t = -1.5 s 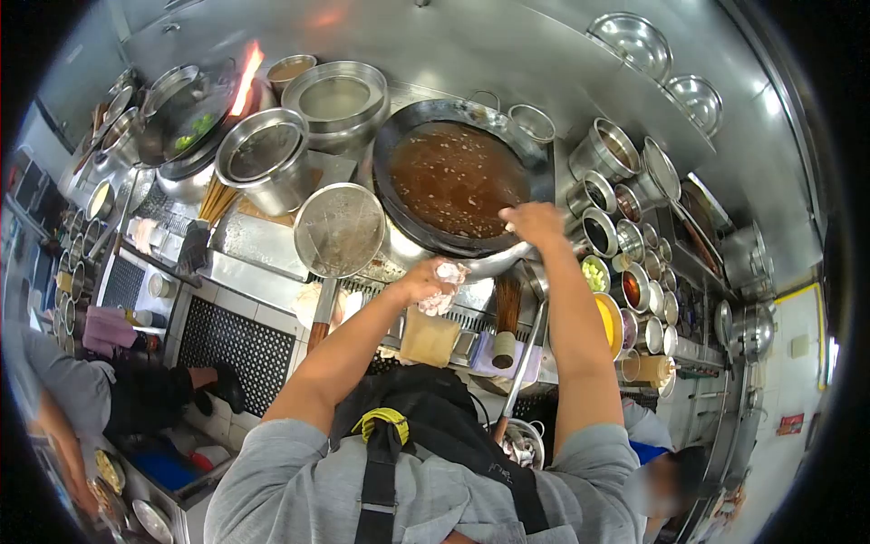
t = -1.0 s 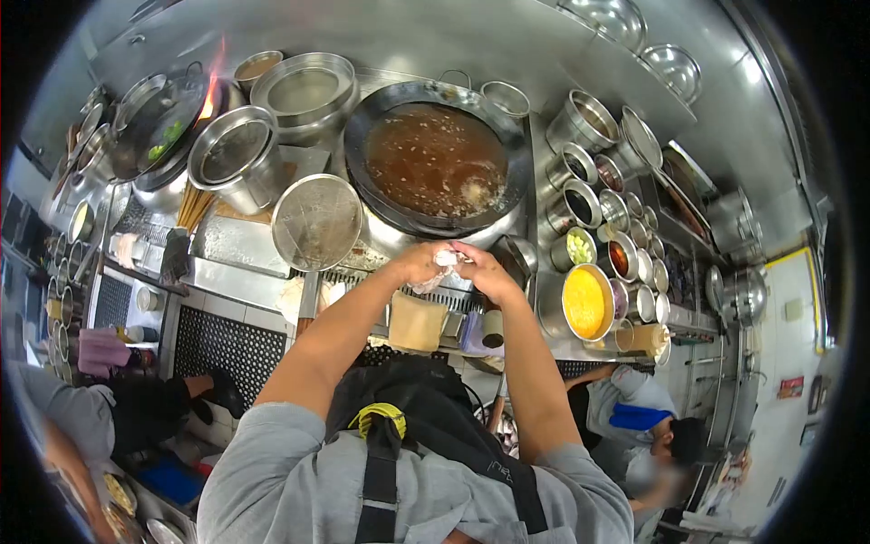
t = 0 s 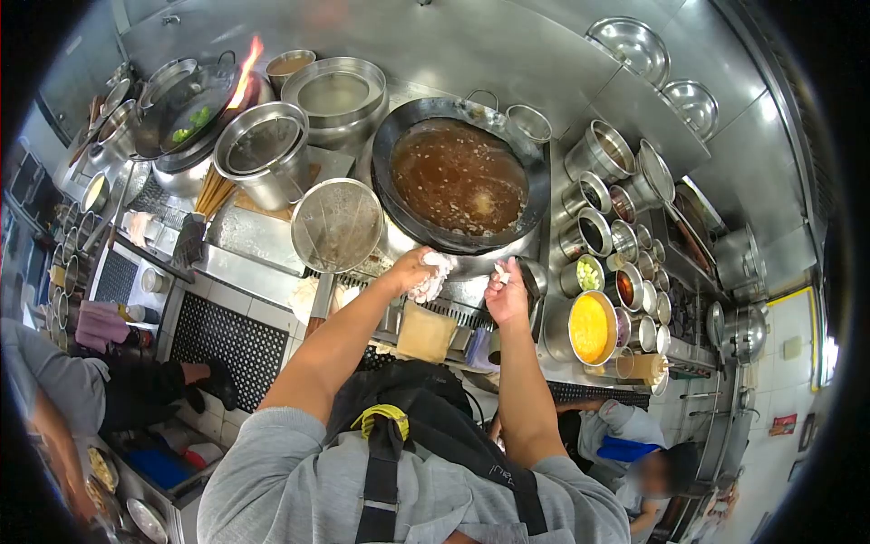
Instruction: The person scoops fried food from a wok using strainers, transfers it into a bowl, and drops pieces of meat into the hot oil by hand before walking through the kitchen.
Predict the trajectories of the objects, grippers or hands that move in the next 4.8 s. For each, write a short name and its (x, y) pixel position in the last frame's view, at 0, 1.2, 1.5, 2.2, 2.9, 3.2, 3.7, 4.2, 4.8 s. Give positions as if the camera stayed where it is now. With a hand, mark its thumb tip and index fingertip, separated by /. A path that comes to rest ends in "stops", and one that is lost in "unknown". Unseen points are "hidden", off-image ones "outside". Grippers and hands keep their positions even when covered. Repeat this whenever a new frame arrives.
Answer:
handful of floured meat pieces: (432, 277) (453, 281) (457, 283) (451, 284) (456, 279) (451, 277) (452, 280) (456, 280) (438, 281)
floured meat piece: hidden hidden hidden hidden hidden hidden hidden (480, 284) (524, 221)
left hand: (438, 272)/(436, 254) (465, 278)/(462, 268) (462, 278)/(459, 269) (460, 280)/(461, 273) (464, 270)/(463, 263) (465, 273)/(464, 266) (468, 274)/(467, 265) (467, 266)/(463, 261) (447, 268)/(444, 259)
right hand: (513, 261)/(501, 266) (478, 269)/(473, 271) (477, 274)/(475, 272) (468, 283)/(468, 285) (472, 276)/(469, 276) (478, 272)/(478, 268) (475, 274)/(477, 272) (505, 264)/(502, 266) (529, 218)/(529, 213)

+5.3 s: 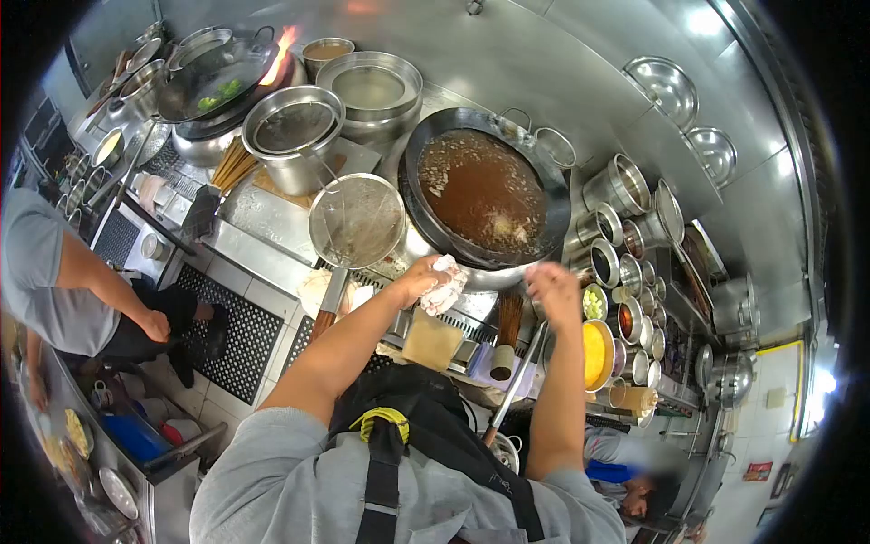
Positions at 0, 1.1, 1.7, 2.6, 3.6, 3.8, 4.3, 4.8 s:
handful of floured meat pieces: (443, 286) (456, 292) (457, 290) (442, 275) (479, 298) (465, 292) (454, 295) (450, 286)
floured meat piece: hidden hidden (484, 300) (513, 219) hidden hidden hidden hidden
floured meat piece: hidden hidden hidden hidden hidden (509, 298) (530, 225) hidden
left hand: (449, 279)/(456, 269) (463, 280)/(464, 267) (464, 282)/(460, 271) (435, 255)/(451, 258) (480, 292)/(478, 286) (474, 285)/(476, 282) (472, 289)/(471, 286) (458, 302)/(458, 288)
right hand: (531, 270)/(527, 272) (505, 283)/(503, 287) (498, 285)/(496, 283) (518, 215)/(528, 227) (503, 291)/(500, 288) (515, 290)/(511, 290) (535, 229)/(536, 228) (508, 283)/(507, 279)

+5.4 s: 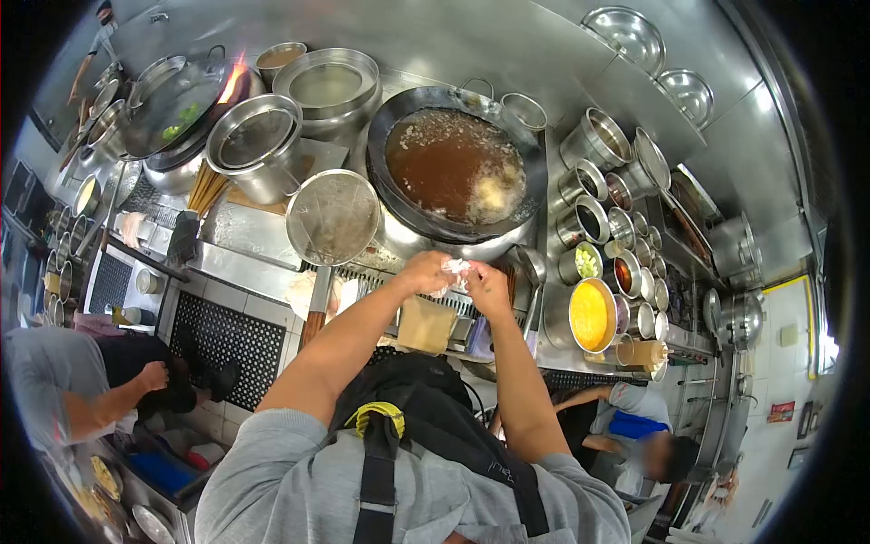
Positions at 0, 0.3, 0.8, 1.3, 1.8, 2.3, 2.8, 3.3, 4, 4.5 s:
handful of floured meat pieces: (451, 273) (436, 266) (453, 267) (434, 264) (430, 266) (442, 264) (455, 272) (450, 273) (427, 265) (416, 267)
floured meat piece: hidden (466, 265) (475, 265) (484, 265) (484, 204) hidden hidden hidden hidden hidden
left hand: (455, 280)/(448, 269) (446, 270)/(448, 257) (455, 267)/(454, 259) (440, 251)/(442, 247) (442, 263)/(446, 254) (444, 268)/(441, 264) (458, 275)/(449, 264) (449, 279)/(446, 271) (437, 253)/(439, 256) (433, 258)/(432, 253)
right hand: (467, 272)/(465, 266) (474, 265)/(467, 263) (466, 264)/(461, 257) (493, 260)/(489, 257) (488, 204)/(495, 201) (459, 273)/(460, 253) (473, 266)/(471, 266) (463, 277)/(461, 274) (526, 249)/(521, 255) (493, 205)/(509, 202)

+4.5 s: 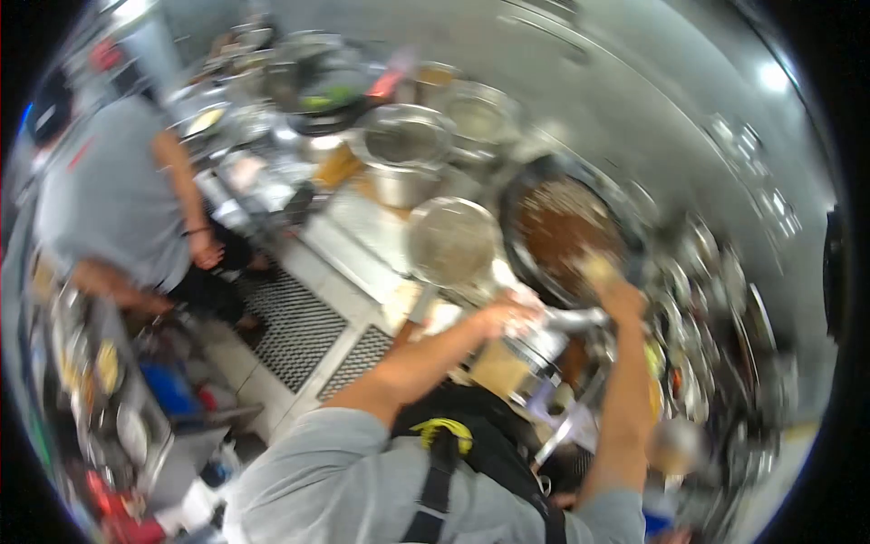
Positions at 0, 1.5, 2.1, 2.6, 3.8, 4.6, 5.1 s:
floured meat piece: hidden (574, 347) (619, 284) hidden hidden hidden hidden
floured meat piece: hidden hidden hidden hidden hidden (593, 341) (595, 271)
right hand: (599, 282)/(610, 284) (586, 338)/(574, 342) (619, 282)/(617, 285) (610, 307)/(607, 305) (538, 332)/(540, 323) (598, 335)/(598, 336) (598, 273)/(605, 281)

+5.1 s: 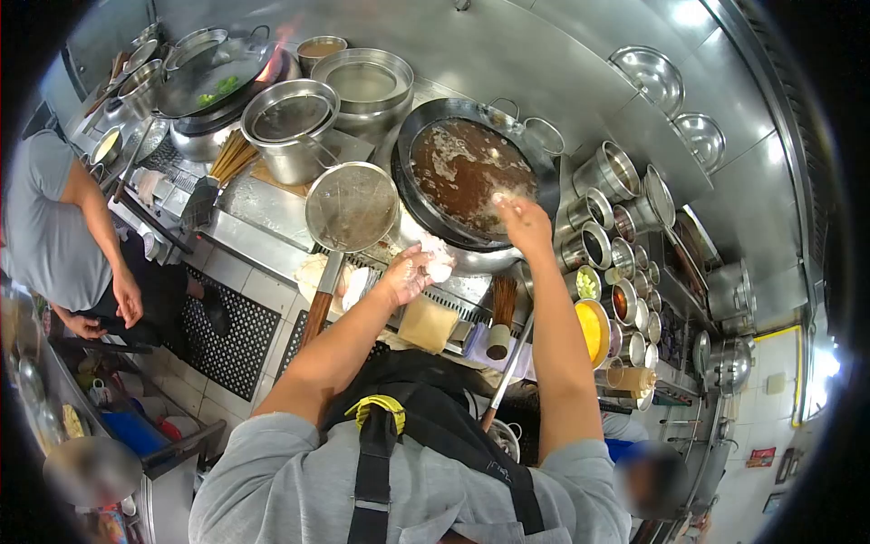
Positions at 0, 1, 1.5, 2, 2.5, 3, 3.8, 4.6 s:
handful of floured meat pieces: (434, 262) (457, 280) (448, 278) (422, 263) (430, 266) (455, 282) (463, 274) (455, 282)
floured meat piece: hidden (483, 281) (473, 281) (522, 272) hidden hidden hidden hidden
left hand: (431, 249)/(437, 248) (464, 278)/(461, 277) (455, 281)/(454, 276) (435, 261)/(438, 256) (441, 276)/(446, 267) (453, 295)/(454, 282) (468, 277)/(465, 265) (458, 283)/(455, 279)
right hand: (501, 202)/(513, 211) (481, 282)/(479, 276) (471, 276)/(470, 276) (536, 258)/(528, 263) (509, 218)/(512, 211) (464, 272)/(459, 265) (475, 269)/(475, 269) (468, 280)/(466, 277)

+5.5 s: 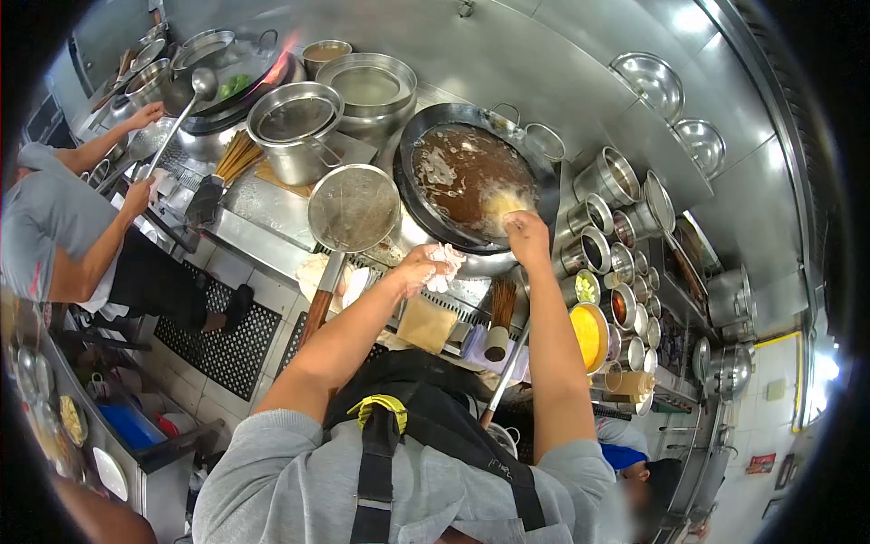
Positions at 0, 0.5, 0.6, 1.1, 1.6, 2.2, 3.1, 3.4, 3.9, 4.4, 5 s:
handful of floured meat pieces: (442, 267) (447, 278) (454, 285) (460, 275) (452, 270) (456, 281) (438, 268) (437, 276) (422, 276) (463, 278) (426, 264)
floured meat piece: hidden hidden hidden hidden hidden hidden (546, 270) (542, 232) (512, 216) hidden hidden
left hand: (453, 267)/(458, 257) (456, 275)/(459, 276) (467, 281)/(469, 281) (467, 272)/(468, 268) (460, 269)/(450, 251) (469, 275)/(466, 277) (452, 252)/(449, 263) (450, 259)/(451, 263) (433, 258)/(436, 263) (471, 282)/(469, 273) (436, 243)/(436, 249)
right hand: (510, 224)/(512, 222) (472, 294)/(469, 259) (469, 296)/(468, 263) (480, 277)/(476, 271) (484, 269)/(481, 267) (475, 266)/(479, 272) (558, 254)/(551, 263) (552, 228)/(552, 230) (503, 218)/(507, 219) (477, 266)/(472, 262) (511, 251)/(506, 256)

